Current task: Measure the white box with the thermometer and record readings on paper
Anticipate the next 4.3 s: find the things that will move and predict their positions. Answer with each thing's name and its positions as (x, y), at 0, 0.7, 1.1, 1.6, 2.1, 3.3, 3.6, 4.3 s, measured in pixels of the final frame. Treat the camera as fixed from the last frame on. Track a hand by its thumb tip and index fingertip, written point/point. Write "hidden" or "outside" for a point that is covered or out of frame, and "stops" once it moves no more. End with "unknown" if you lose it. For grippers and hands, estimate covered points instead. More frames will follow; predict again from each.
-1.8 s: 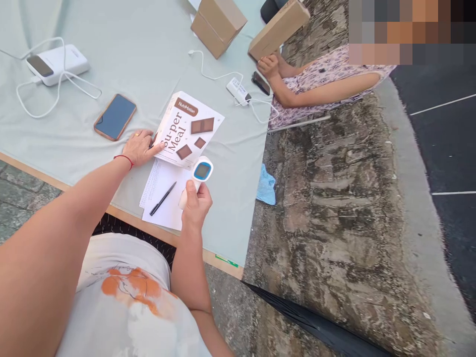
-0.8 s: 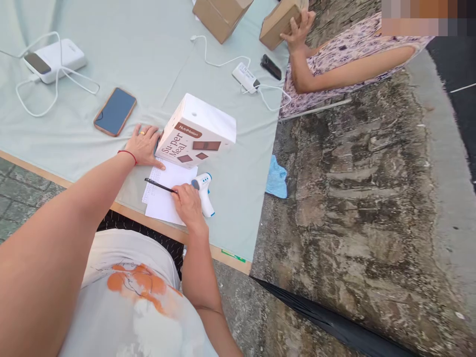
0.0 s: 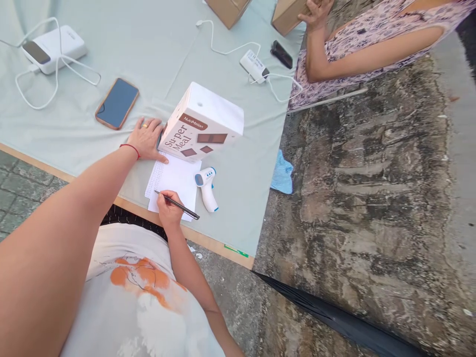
white and blue infrared thermometer: (207, 188) (207, 188) (207, 188) (207, 188) (207, 188) (205, 179) (197, 159) (195, 158)
black pen: (178, 204) (177, 205) (178, 205) (178, 205) (181, 206) (173, 194) stops
white Super Meal box: (203, 124) (203, 124) (203, 124) (203, 124) (203, 124) (197, 113) stops
left hand: (172, 163)/(169, 129) (171, 162)/(170, 128) (171, 162)/(170, 129) (171, 162)/(169, 128) (171, 161)/(169, 128) (169, 130)/(162, 136) stops
right hand: (161, 195)/(159, 196) (161, 195)/(159, 196) (161, 195)/(159, 197) (162, 195)/(160, 198) (164, 195)/(162, 197) (200, 187)/(205, 181) (192, 164)/(188, 167) (189, 161)/(185, 162)

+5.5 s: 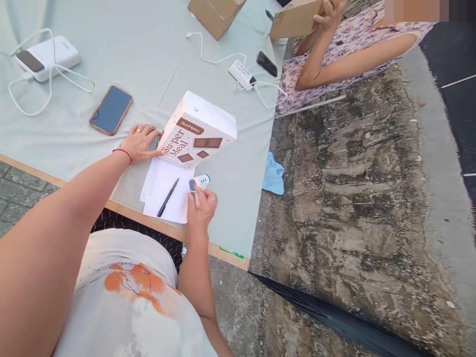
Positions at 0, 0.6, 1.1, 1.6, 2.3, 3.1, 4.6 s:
white and blue infrared thermometer: (199, 188) (202, 193) (202, 193) (202, 193) (202, 193) (202, 193) (205, 160)
black pen: (168, 197) (195, 208) (178, 210) (176, 210) (177, 210) (177, 210) (165, 191)
white Super Meal box: (198, 131) (198, 131) (198, 131) (198, 131) (198, 131) (198, 131) (196, 118)
left hand: (167, 151)/(160, 136) (165, 170)/(172, 136) (165, 170)/(176, 133) (166, 169)/(176, 135) (152, 167)/(173, 130) (158, 166)/(174, 131) (169, 142)/(164, 140)
right hand: (188, 194)/(191, 186) (176, 197)/(175, 197) (161, 199)/(159, 201) (159, 200)/(157, 202) (160, 199)/(158, 202) (160, 200)/(159, 203) (200, 171)/(192, 173)

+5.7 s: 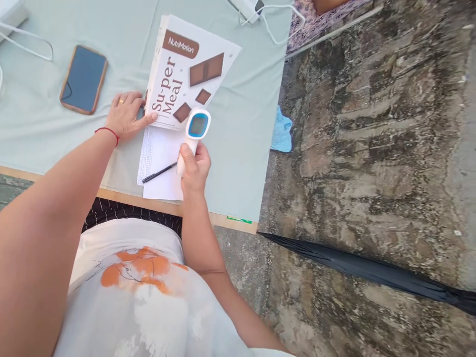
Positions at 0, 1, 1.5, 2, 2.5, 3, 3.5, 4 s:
white and blue infrared thermometer: (193, 135) (206, 165) stops
black pen: (161, 172) (160, 162) (184, 189) (177, 188) stops
white Super Meal box: (188, 74) (195, 96) stops
left hand: (156, 114)/(152, 107) (150, 132)/(149, 108) (150, 177)/(149, 162) stops
right hand: (183, 143)/(182, 140) (168, 161)/(169, 168) (154, 176)/(159, 179) (152, 179)/(154, 183) (152, 181)/(153, 183) stops

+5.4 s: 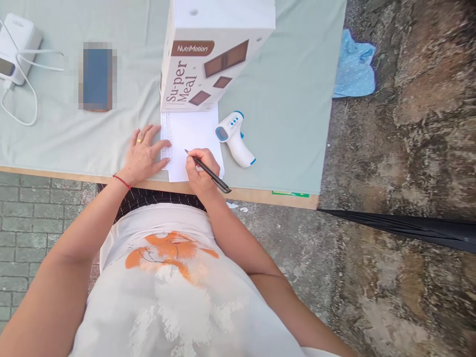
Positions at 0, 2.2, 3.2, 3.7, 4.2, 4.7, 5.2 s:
white and blue infrared thermometer: (234, 138) (216, 86) (242, 135) stops
black pen: (208, 172) (192, 142) (177, 145) (203, 168) (195, 170) stops
white Super Meal box: (210, 55) hidden (209, 41) stops
right hand: (189, 156)/(185, 156) (198, 110)/(197, 103) (196, 142)/(191, 145) (178, 164)/(176, 165) (173, 168)/(171, 169) stops

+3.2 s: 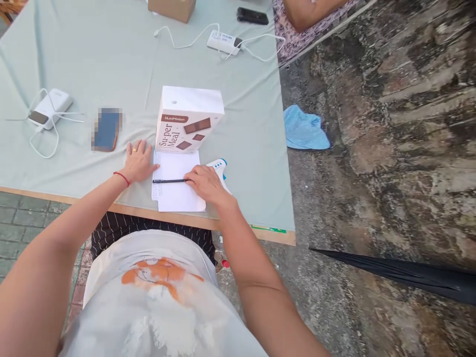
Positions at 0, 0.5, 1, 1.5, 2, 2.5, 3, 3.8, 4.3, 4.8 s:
white and blue infrared thermometer: (219, 172) (219, 172) (219, 172) (219, 172) (219, 172) (219, 172) (219, 172) (219, 172) (209, 158) (186, 147)
black pen: (171, 180) (190, 201) (184, 202) (185, 202) (185, 202) (185, 202) (187, 203) (178, 188) stops
white Super Meal box: (187, 120) (187, 120) (187, 120) (187, 120) (187, 120) (187, 120) (187, 120) (187, 120) (180, 112) (175, 112)
left hand: (157, 167)/(154, 148) (159, 200)/(158, 189) (159, 204)/(159, 191) (159, 204)/(159, 191) (159, 204)/(159, 191) (159, 203)/(158, 191) (158, 203)/(158, 190) (155, 166)/(149, 145) (156, 141)/(149, 124) (153, 135)/(152, 128)
right hand: (187, 179)/(183, 181) (170, 196)/(169, 197) (166, 199)/(165, 200) (167, 199)/(166, 200) (167, 200)/(165, 201) (169, 199)/(166, 200) (170, 198)/(168, 200) (193, 183)/(183, 171) (199, 167)/(198, 167) (177, 154)/(176, 157)

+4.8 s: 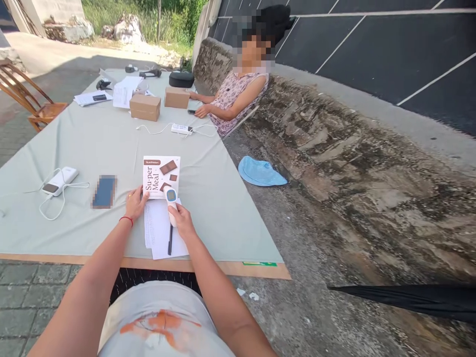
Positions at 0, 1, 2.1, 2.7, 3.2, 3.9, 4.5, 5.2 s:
white and blue infrared thermometer: (172, 201) (188, 206) (200, 227) stops
black pen: (170, 238) (170, 238) (174, 231) (178, 250) stops
white Super Meal box: (161, 178) (163, 179) (170, 188) stops
left hand: (147, 192)/(146, 187) (151, 197)/(146, 186) (152, 237)/(152, 218) (156, 252)/(155, 238) stops
right hand: (168, 206)/(168, 208) (182, 213)/(181, 208) (176, 234)/(176, 235) (162, 248)/(162, 248) stops

